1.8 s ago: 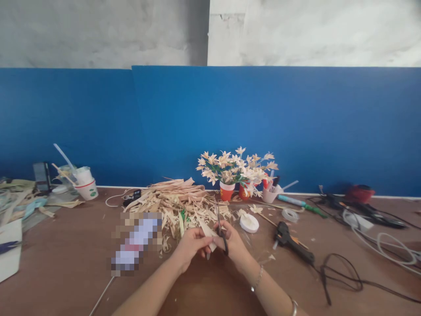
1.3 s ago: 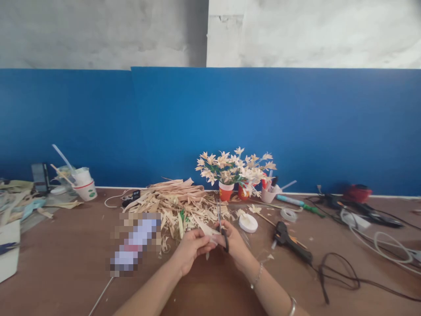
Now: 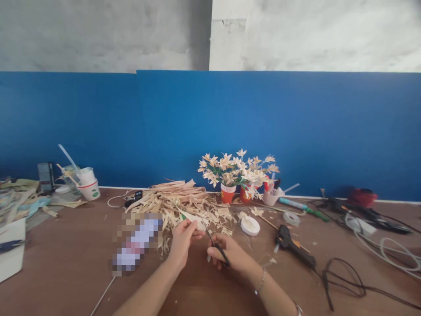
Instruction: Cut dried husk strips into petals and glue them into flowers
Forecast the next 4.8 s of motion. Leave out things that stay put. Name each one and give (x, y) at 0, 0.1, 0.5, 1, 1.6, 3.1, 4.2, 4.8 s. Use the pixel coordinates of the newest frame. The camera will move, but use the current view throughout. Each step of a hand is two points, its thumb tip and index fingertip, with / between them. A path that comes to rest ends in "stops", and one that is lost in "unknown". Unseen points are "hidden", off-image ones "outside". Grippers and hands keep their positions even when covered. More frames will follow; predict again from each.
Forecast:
black-handled scissors: (214, 243) (214, 243) (214, 243) (214, 243) (214, 244) (215, 249) (216, 252) (217, 247)
right hand: (207, 250)/(211, 247) (207, 250)/(211, 247) (206, 248)/(211, 246) (206, 249)/(212, 248) (206, 251)/(212, 250) (209, 263)/(215, 258) (210, 265)/(216, 260) (210, 262)/(217, 255)

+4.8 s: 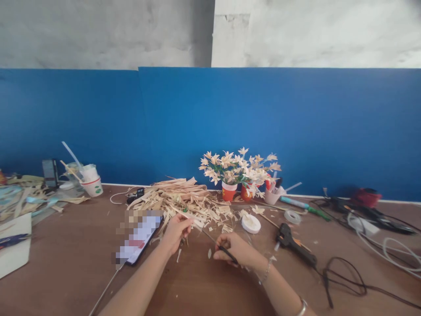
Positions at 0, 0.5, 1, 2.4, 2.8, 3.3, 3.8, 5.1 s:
left hand: (195, 219)/(190, 221) (197, 220)/(191, 223) (198, 221)/(194, 223) (197, 219)/(194, 219) (198, 221)/(194, 220) (199, 224)/(196, 223) (200, 225)/(197, 224) (201, 226)/(198, 227)

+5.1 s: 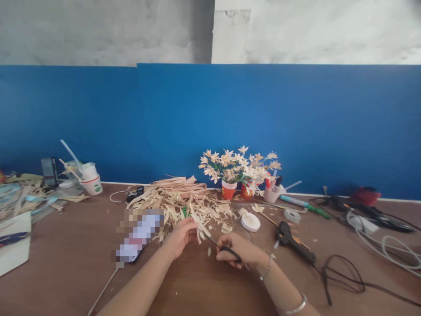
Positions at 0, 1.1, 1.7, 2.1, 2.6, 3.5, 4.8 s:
black-handled scissors: (220, 247) (213, 240) (211, 239) (212, 239) (222, 230) (224, 227) (214, 239)
pale dried husk strip: (197, 221) (194, 214) (194, 224) (194, 224) (207, 230) (209, 229) (197, 220)
left hand: (200, 225)/(197, 225) (195, 216)/(193, 220) (204, 222)/(200, 224) (201, 221)/(198, 222) (216, 237)/(212, 237) (214, 231)/(209, 233) (198, 216)/(197, 225)
right hand: (216, 259)/(220, 255) (208, 251)/(211, 247) (202, 244)/(209, 242) (201, 243)/(210, 242) (211, 234)/(217, 226) (214, 230)/(219, 225) (205, 244)/(211, 242)

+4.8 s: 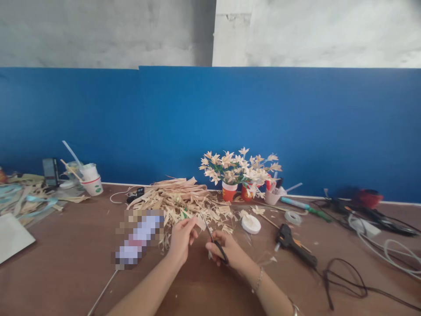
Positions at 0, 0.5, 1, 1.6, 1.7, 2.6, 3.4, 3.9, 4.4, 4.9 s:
black-handled scissors: (214, 241) (215, 241) (214, 241) (214, 241) (214, 241) (215, 248) stops
pale dried husk strip: (197, 221) (198, 222) (197, 221) (196, 221) (197, 222) (196, 230) (194, 226) (195, 227) (195, 227) (195, 223)
right hand: (205, 246)/(211, 244) (207, 244)/(212, 244) (206, 248)/(213, 247) (207, 248)/(213, 248) (207, 247)/(213, 248) (208, 259)/(214, 255) stops

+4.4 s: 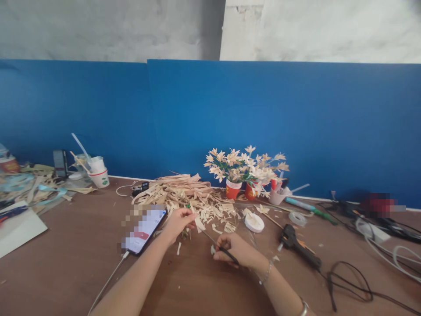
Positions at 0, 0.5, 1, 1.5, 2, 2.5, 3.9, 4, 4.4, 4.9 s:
black-handled scissors: (219, 248) (220, 245) (221, 242) (220, 240) (220, 240) (227, 227) (220, 238) (220, 238) (220, 238) (224, 231)
pale dried husk strip: (199, 223) (198, 219) (198, 215) (196, 214) (196, 214) (197, 215) (212, 228) stops
left hand: (199, 215)/(196, 219) (198, 212)/(195, 217) (198, 210)/(194, 214) (199, 212)/(196, 216) (201, 213)/(198, 217) (199, 211)/(196, 215) (208, 222)/(206, 225) stops
right hand: (213, 258)/(218, 253) (212, 255)/(218, 251) (211, 250)/(219, 247) (211, 247)/(219, 244) (211, 247)/(218, 244) (218, 234)/(221, 228) (216, 238)/(216, 226) (217, 238)/(216, 227) (216, 238)/(216, 225) (215, 234)/(219, 226)

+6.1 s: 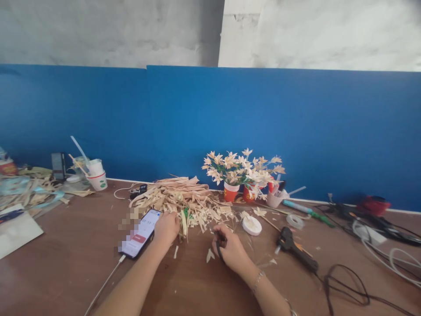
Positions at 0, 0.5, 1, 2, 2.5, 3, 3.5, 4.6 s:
black-handled scissors: (218, 243) (218, 242) (219, 237) (211, 236) (220, 235) (223, 230) (217, 237) (214, 239)
pale dried husk strip: hidden (184, 208) (208, 225) (206, 229) (209, 229) (209, 231) (195, 217) (194, 216)
left hand: (176, 217)/(178, 219) (187, 212)/(185, 209) (211, 231)/(206, 232) (211, 228)/(212, 226) (211, 229)/(209, 231) (212, 229)/(211, 229) (199, 215)/(198, 218) (198, 214)/(198, 221)
right hand: (217, 245)/(212, 235) (216, 244)/(212, 235) (210, 237)/(215, 226) (221, 244)/(210, 230) (212, 236)/(216, 226) (212, 232)/(218, 226) (208, 239)/(211, 239) (205, 243)/(213, 243)

